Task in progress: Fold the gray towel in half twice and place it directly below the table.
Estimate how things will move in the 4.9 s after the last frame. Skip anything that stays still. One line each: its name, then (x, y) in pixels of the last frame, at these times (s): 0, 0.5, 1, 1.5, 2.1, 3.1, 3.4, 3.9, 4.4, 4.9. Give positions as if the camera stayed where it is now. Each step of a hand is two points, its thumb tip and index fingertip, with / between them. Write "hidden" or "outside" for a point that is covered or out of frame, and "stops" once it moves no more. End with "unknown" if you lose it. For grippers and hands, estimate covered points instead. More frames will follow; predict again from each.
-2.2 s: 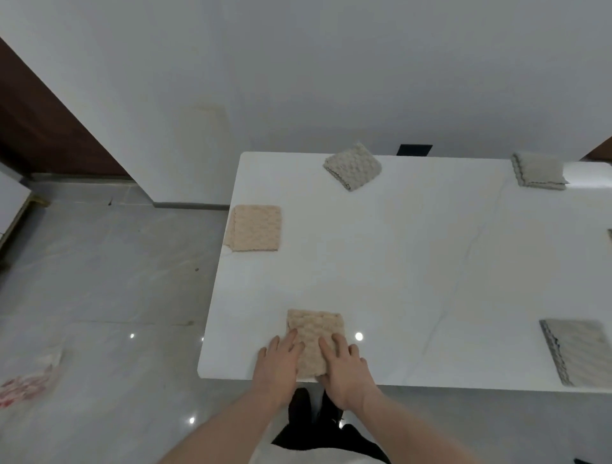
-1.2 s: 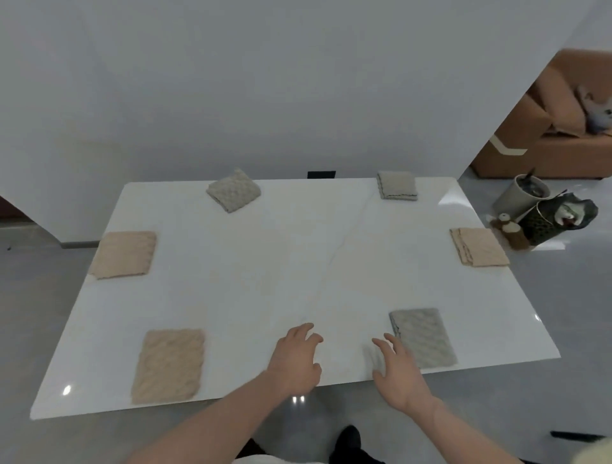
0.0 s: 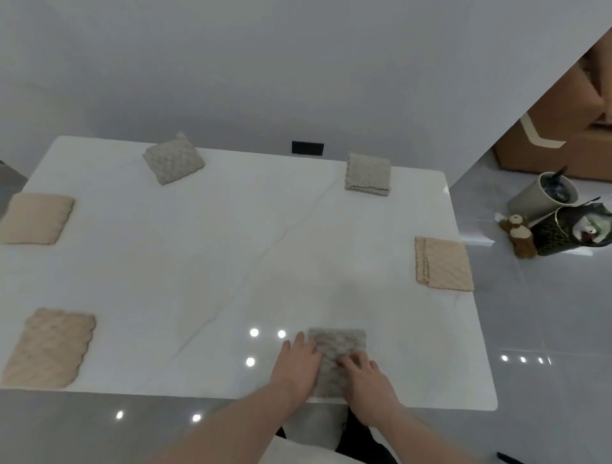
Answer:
left hand: (310, 369)/(315, 351) (306, 407)/(313, 358) (233, 435)/(232, 386) (92, 441)/(92, 391) outside outside outside outside (13, 172)/(47, 163) (115, 157)/(145, 149)
right hand: (351, 389)/(339, 362) (364, 391)/(346, 362) (316, 388)/(294, 358) (184, 381)/(168, 349) (45, 345)/(44, 318) (2, 337)/(30, 304) outside/(16, 281) outside/(13, 243) (40, 217)/(77, 200) (132, 175)/(158, 168)

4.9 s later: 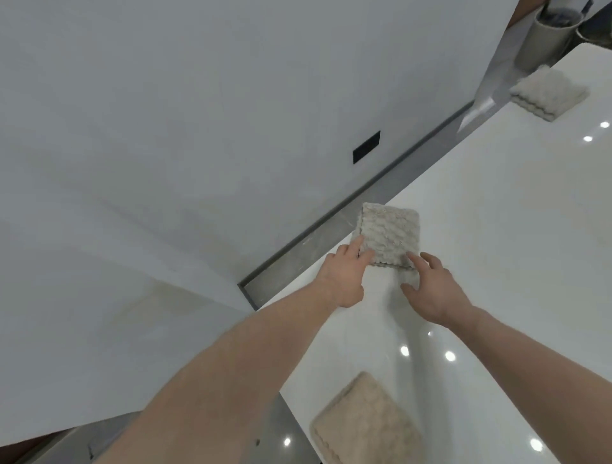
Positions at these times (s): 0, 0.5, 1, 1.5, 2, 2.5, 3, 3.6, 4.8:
gray textured folded towel: (389, 235) (371, 237) (367, 247) (367, 246) (369, 247) (373, 251) stops
left hand: (353, 285)/(368, 250) (364, 283)/(373, 259) (375, 277)/(361, 245) (376, 279)/(360, 243) (371, 282)/(360, 245) (365, 347)/(366, 303) outside outside outside
right hand: (405, 284)/(411, 254) (396, 254)/(389, 234) (388, 264)/(387, 237) (387, 262)/(386, 235) (400, 271)/(393, 242) (461, 363)/(435, 312) outside outside outside

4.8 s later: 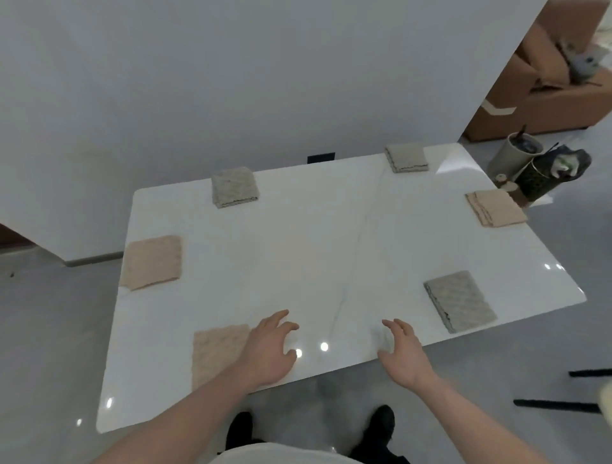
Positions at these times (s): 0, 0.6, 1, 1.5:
left hand: (294, 350)/(297, 324) (411, 316)/(403, 296) (454, 308)/(447, 289) (474, 310)/(450, 290)
right hand: (383, 354)/(386, 325) (458, 313)/(454, 293) (479, 273)/(470, 255) (494, 230)/(485, 209)

